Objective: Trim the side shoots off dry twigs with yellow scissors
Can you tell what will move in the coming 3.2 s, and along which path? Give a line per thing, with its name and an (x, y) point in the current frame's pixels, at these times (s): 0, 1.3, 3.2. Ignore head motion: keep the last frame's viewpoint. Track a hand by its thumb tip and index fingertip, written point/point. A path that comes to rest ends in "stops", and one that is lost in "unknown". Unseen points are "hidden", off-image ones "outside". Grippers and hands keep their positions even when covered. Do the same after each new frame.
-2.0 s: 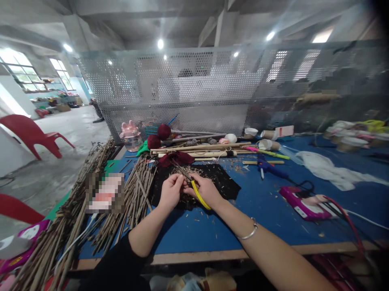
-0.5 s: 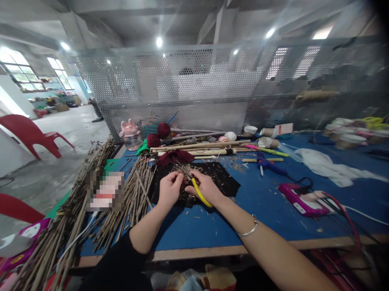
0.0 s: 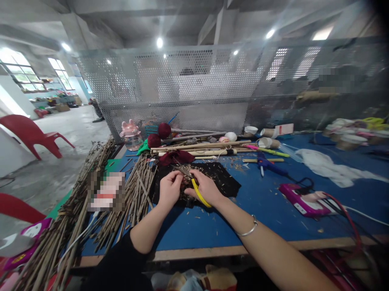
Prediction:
yellow and red handled scissors: (193, 182) (193, 182) (201, 176)
right hand: (186, 190)/(188, 174) (187, 188)/(187, 179) (194, 177)/(196, 169)

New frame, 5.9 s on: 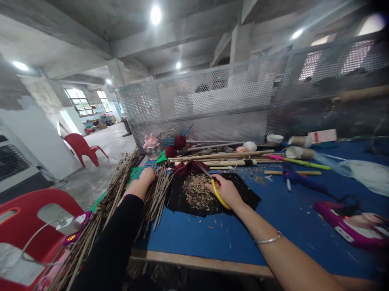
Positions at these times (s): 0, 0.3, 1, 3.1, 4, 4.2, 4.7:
small bunch of thin dry twigs: hidden hidden (155, 162) (171, 172) (180, 172) (179, 173) (190, 181)
right hand: (209, 184)/(211, 178) (210, 184)/(211, 178) (210, 184)/(211, 178) (208, 186)/(210, 179) (207, 183)/(207, 180) (203, 189)/(203, 186) (204, 185)/(206, 180)

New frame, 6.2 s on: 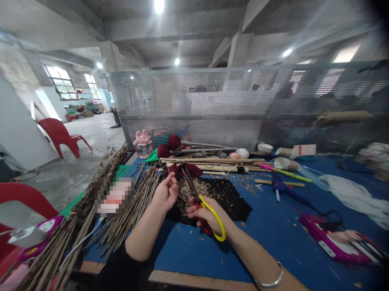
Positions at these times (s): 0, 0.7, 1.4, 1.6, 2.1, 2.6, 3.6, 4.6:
yellow and red handled scissors: (200, 202) (234, 182) (225, 187) (220, 188) (211, 192) (206, 195) stops
small bunch of thin dry twigs: (177, 185) (182, 219) (183, 216) (187, 213) (201, 225) (192, 200) (194, 204) (193, 204)
left hand: (172, 176)/(174, 174) (175, 210)/(179, 210) (172, 213)/(176, 216) (183, 210)/(182, 202) (211, 212)/(207, 217) (196, 191)/(196, 186) (200, 194)/(198, 196) (198, 193)/(198, 194)
right hand: (194, 212)/(190, 201) (224, 178)/(222, 175) (214, 184)/(214, 180) (209, 188)/(210, 182) (200, 198)/(201, 188) (196, 203)/(199, 186) (196, 202)/(197, 191) (195, 202)/(198, 190)

